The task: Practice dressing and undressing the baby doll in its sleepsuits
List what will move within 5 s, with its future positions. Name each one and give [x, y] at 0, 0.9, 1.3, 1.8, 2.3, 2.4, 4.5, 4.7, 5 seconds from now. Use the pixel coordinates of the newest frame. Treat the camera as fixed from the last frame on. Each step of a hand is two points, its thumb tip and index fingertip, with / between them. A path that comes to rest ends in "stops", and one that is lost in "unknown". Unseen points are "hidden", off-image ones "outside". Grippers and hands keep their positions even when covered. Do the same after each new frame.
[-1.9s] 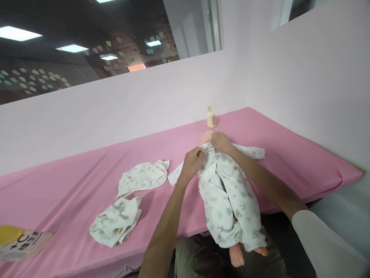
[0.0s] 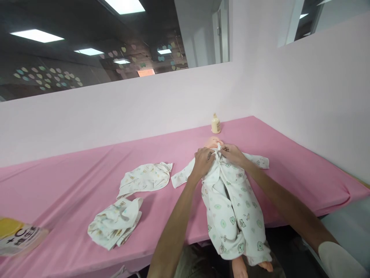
baby doll: [225, 176] [225, 176] [225, 176] [225, 176] [224, 171] [223, 170] [223, 168] stops
green-print baby top: [221, 167] [221, 159] [220, 159] [243, 158] [237, 157] [236, 158] [245, 159] [245, 159] [248, 159]
left hand: [213, 155]/[215, 156] [219, 169]/[220, 164] [214, 163]/[217, 163] [176, 168]/[176, 170] [193, 159]/[194, 162] [189, 158]/[190, 164] [184, 168]/[184, 171] unknown
right hand: [221, 151]/[222, 153] [226, 164]/[225, 168] [225, 162]/[224, 165] [262, 150]/[264, 152] [203, 163]/[203, 159] [201, 166]/[198, 162] [197, 164]/[193, 158] [255, 149]/[250, 153] [270, 157]/[272, 163]

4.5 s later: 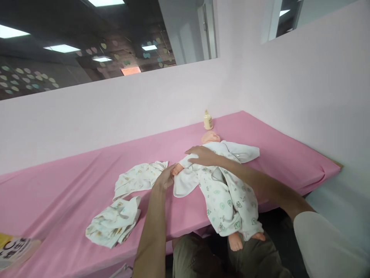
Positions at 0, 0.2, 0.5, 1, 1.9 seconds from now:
green-print baby top: [235, 151] [235, 151] [240, 151] [245, 149] [248, 156]
right hand: [192, 159]/[187, 154] [245, 141]/[242, 145] [260, 148]/[262, 153] [272, 141]/[272, 143] [244, 146]/[243, 147]

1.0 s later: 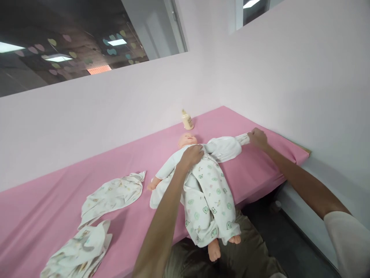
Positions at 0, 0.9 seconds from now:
green-print baby top: [223, 148] [227, 155]
left hand: [203, 151]/[204, 153] [218, 151]/[220, 146]
right hand: [250, 136]/[250, 138] [223, 145]/[223, 145]

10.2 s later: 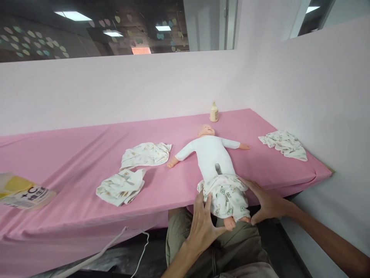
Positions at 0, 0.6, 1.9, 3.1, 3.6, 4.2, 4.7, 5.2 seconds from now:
green-print baby pants: [225, 195] [235, 213] [240, 222] [281, 225] outside [253, 248] [260, 124] [266, 126]
left hand: [226, 229]/[208, 196] [219, 223]/[212, 204] [189, 188]/[187, 181] [263, 251]/[248, 211] [235, 245]/[226, 229] [231, 216]/[229, 202] [203, 199]/[207, 196] [192, 187]/[194, 185]
right hand: [250, 220]/[238, 177] [248, 220]/[239, 196] [290, 180]/[296, 185] [305, 155]/[289, 133] [278, 219]/[248, 198] [248, 243]/[239, 220] [262, 123]/[264, 121] [254, 140]/[254, 138]

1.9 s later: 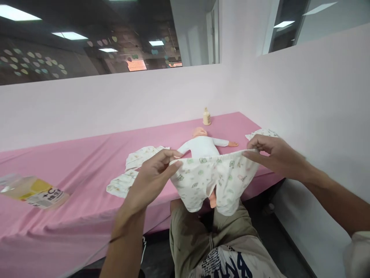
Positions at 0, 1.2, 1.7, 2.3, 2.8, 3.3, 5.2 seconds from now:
green-print baby pants: [213, 178] [236, 178] [223, 229] [230, 207] [241, 124] [246, 125] [246, 125]
orange-print baby top: [142, 155] [142, 155] [142, 155] [142, 155] [142, 155] [142, 155] [166, 170]
left hand: [182, 162]/[181, 161] [236, 206]/[231, 188] [214, 198]/[211, 195] [215, 188]/[216, 183] [196, 183]/[201, 183] [188, 177]/[190, 177] [157, 147]/[154, 140]
right hand: [244, 153]/[251, 157] [240, 134]/[237, 124] [242, 182]/[227, 175] [229, 208]/[224, 196] [245, 123]/[245, 122] [240, 138]/[241, 136] [190, 141]/[196, 146]

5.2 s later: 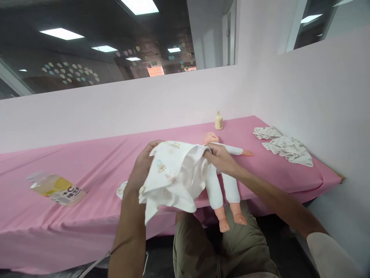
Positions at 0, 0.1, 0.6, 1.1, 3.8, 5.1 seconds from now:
baby doll: [221, 176] [221, 176] [221, 176] [221, 176] [238, 148] hidden
orange-print baby top: [175, 176] [191, 175] [208, 185] [208, 182] [185, 172] hidden
left hand: [165, 155]/[163, 146] [168, 158]/[165, 149] [197, 166]/[191, 168] [177, 159]/[180, 159] [209, 152]/[210, 152] unknown
right hand: [200, 151]/[207, 157] [201, 144]/[211, 151] [201, 158]/[197, 159] [227, 151]/[224, 151] [246, 138]/[243, 142] unknown

